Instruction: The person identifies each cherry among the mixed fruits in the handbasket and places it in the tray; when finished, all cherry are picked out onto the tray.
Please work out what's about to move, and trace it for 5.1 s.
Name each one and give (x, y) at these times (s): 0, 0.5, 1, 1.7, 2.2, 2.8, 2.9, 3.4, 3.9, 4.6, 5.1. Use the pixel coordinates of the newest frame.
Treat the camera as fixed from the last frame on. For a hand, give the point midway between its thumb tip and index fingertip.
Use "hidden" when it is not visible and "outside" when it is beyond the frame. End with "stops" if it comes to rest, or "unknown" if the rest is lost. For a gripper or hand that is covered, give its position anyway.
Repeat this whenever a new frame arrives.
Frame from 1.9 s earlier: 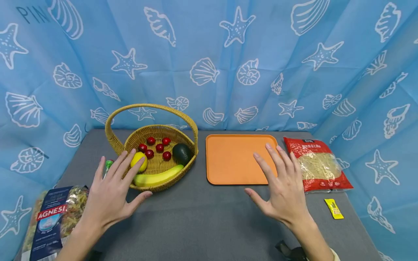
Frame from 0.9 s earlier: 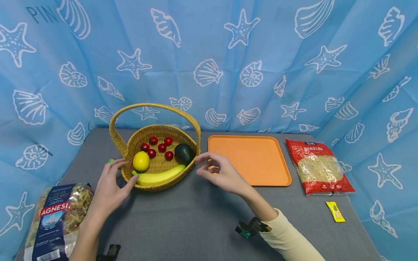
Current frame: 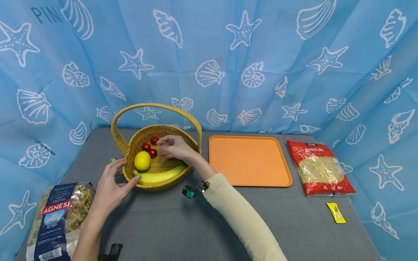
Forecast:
red cherry: (153, 153) (152, 153) (151, 152) (152, 149) (166, 156) (214, 157) (221, 150) (220, 142) stops
right hand: (161, 147) (155, 149) (154, 152) (155, 149) (169, 156) (216, 157) (222, 150) (222, 141) (220, 142) (221, 144) (212, 156)

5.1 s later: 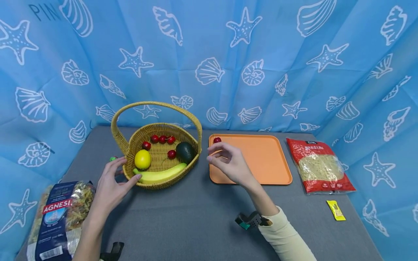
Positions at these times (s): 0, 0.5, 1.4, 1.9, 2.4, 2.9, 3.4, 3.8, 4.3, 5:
red cherry: (172, 154) (172, 154) (159, 153) (156, 154) (155, 155) (155, 157) (163, 152) (185, 163) (231, 141) (230, 140)
right hand: (212, 155) (175, 154) (159, 151) (158, 153) (158, 155) (157, 159) (164, 155) (189, 166) (232, 143) (233, 139)

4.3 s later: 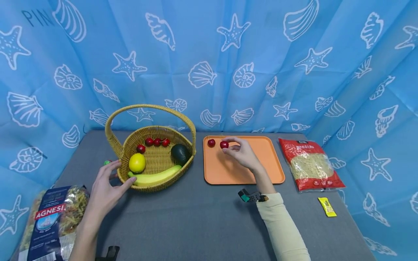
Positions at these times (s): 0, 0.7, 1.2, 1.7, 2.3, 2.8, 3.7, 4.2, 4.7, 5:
red cherry: (157, 142) (157, 142) (157, 142) (157, 142) (157, 142) (157, 141) (149, 145) (153, 150) (192, 160) (217, 151)
right hand: (226, 145) (227, 142) (228, 141) (211, 153) (167, 151) (154, 141) (151, 147) (156, 151) (194, 161) (219, 151)

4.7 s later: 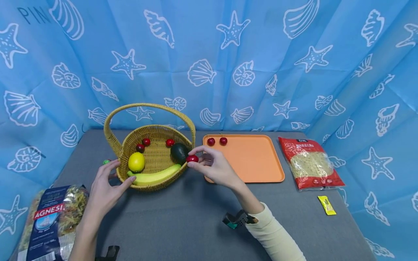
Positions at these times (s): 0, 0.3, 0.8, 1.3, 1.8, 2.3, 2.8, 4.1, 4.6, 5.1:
red cherry: (192, 159) (217, 150) (235, 142) stops
right hand: (194, 160) (218, 150) (237, 142) (237, 141) (238, 140) (233, 143) (196, 158) (152, 146) (151, 148) (157, 157)

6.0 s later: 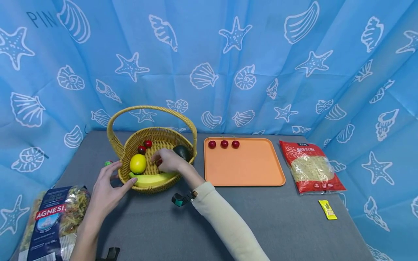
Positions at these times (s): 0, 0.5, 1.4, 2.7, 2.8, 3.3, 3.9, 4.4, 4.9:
red cherry: (159, 162) (158, 162) (180, 160) (212, 161) stops
right hand: (161, 164) (157, 163) (181, 163) (216, 163) (216, 163) (214, 160) (178, 157) (149, 146) (142, 149)

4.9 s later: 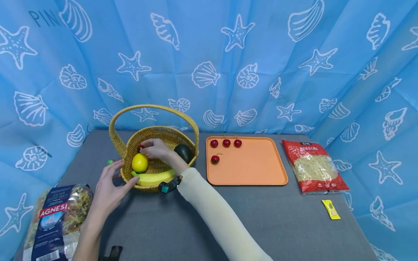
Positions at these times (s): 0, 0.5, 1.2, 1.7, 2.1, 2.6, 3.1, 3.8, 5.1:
dark red cherry: (141, 149) (142, 148) (144, 146) (151, 149) (199, 161) (230, 157) (229, 158) hidden (229, 158)
right hand: (144, 148) (143, 147) (145, 145) (154, 150) (201, 163) (232, 158) (231, 158) (203, 160) (152, 141)

